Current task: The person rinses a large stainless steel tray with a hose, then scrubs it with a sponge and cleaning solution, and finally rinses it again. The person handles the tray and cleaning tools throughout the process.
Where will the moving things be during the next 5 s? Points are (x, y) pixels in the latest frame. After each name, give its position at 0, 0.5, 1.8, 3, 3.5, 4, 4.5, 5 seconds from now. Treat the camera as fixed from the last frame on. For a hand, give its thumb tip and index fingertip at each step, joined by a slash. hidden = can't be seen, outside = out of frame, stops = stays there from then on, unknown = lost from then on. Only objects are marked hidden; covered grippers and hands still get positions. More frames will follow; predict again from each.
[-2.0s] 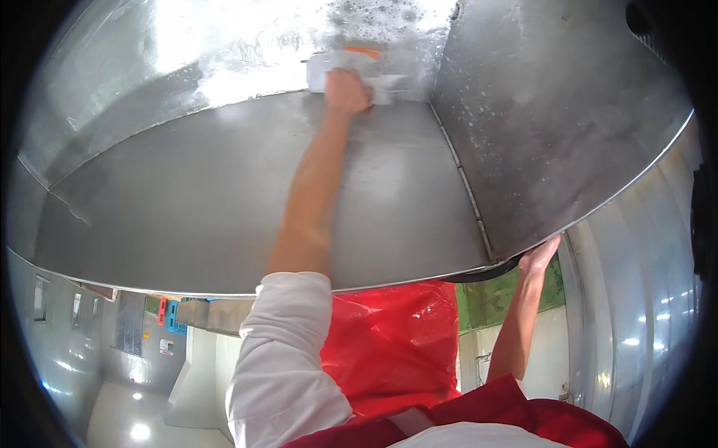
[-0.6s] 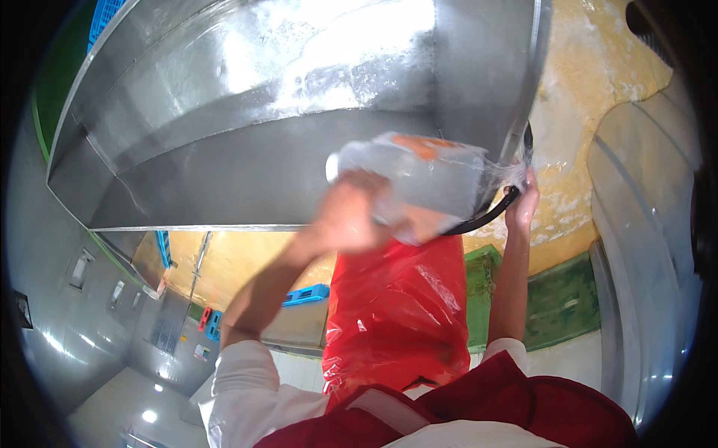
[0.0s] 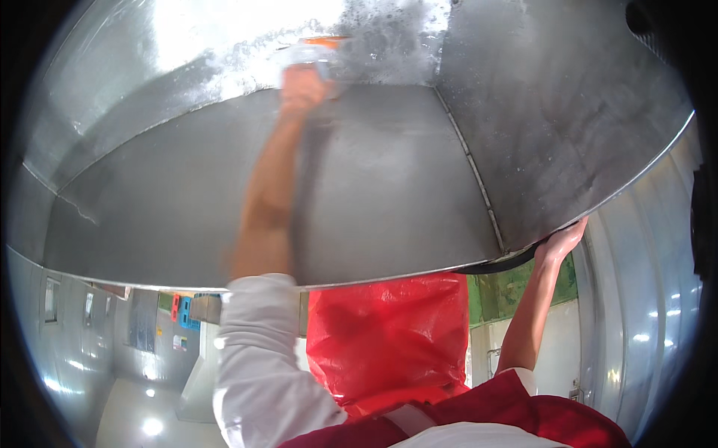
translucent plastic jug scoop with orange label: (311, 63) (428, 126) (221, 116) (533, 254) (527, 290) (268, 111) (388, 58) (490, 194)
black rubber hose: (512, 262) (508, 254) (518, 247) (571, 179) (561, 163) (520, 240) (509, 264) (534, 233)
left hand: (326, 80)/(305, 74) (389, 137)/(395, 121) (215, 145)/(194, 133) (508, 309)/(498, 282) (549, 334)/(540, 316) (245, 151)/(226, 139) (400, 78)/(380, 68) (444, 211)/(448, 184)
right hand: (584, 214)/(571, 195) (569, 193)/(556, 176) (573, 197)/(560, 177) (585, 205)/(565, 180) (560, 198)/(548, 178) (568, 193)/(556, 174) (570, 216)/(559, 203) (571, 196)/(556, 177)

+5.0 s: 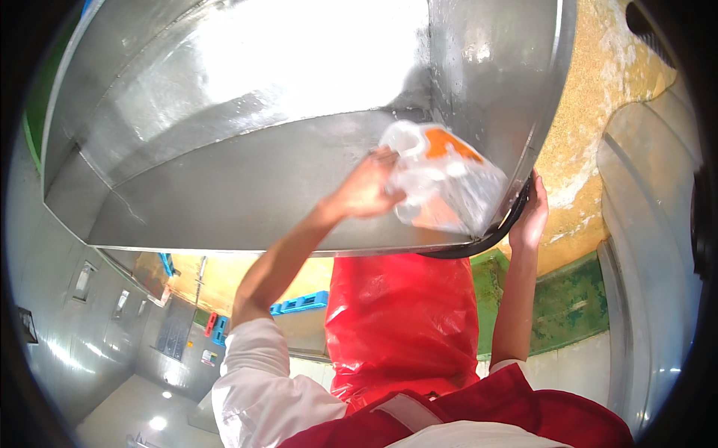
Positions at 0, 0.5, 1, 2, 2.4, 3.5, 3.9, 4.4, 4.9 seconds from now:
translucent plastic jug scoop with orange label: (443, 179) (471, 238) (424, 222) (400, 112) (479, 221) (266, 116) (398, 93) (481, 206) (479, 275)
black rubber hose: (509, 222) (526, 156) (503, 218) (487, 249) (528, 159) (497, 236) (489, 252) (506, 216) (520, 181)
left hand: (403, 194)/(405, 173) (510, 303)/(494, 274) (420, 272)/(403, 243) (385, 119)/(380, 111) (463, 277)/(450, 241) (279, 130)/(260, 125) (406, 106)/(388, 100) (426, 239)/(424, 213) (517, 333)/(497, 305)
right hand: (539, 180)/(527, 167) (545, 187)/(527, 173) (538, 180)/(524, 167) (532, 190)/(527, 173) (555, 186)/(535, 167) (532, 186)/(529, 173) (537, 202)/(531, 190) (542, 184)/(524, 167) (534, 190)/(525, 172)

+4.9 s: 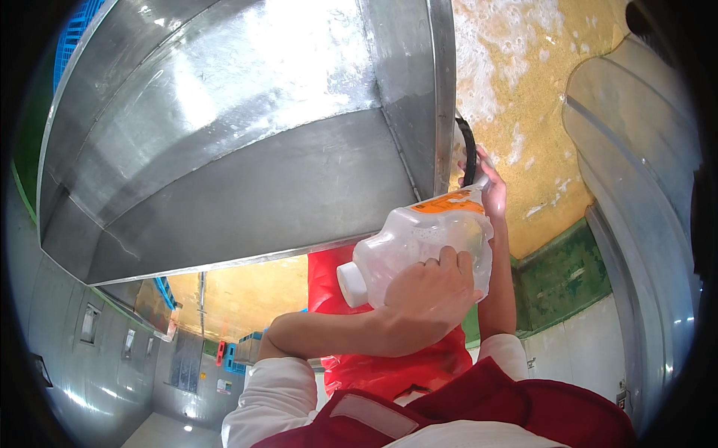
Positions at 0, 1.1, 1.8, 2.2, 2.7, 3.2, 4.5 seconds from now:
translucent plastic jug scoop with orange label: (424, 246) (357, 106) (459, 316) (448, 380) (549, 291) (604, 259) (559, 234)
black rubber hose: (470, 157) (447, 224) (481, 184) (489, 216) (483, 381) (517, 375) (558, 350)
left hand: (476, 299)/(449, 273) (336, 120)/(328, 117) (494, 337)/(467, 302) (460, 394)/(435, 365) (544, 307)/(540, 280) (567, 274)/(580, 245) (575, 255)/(562, 230)
right hand: (484, 162)/(475, 148) (468, 156)/(468, 146) (495, 178)/(498, 162) (503, 212)/(513, 195) (514, 383)/(526, 366) (550, 378)/(561, 362) (579, 350)/(581, 335)

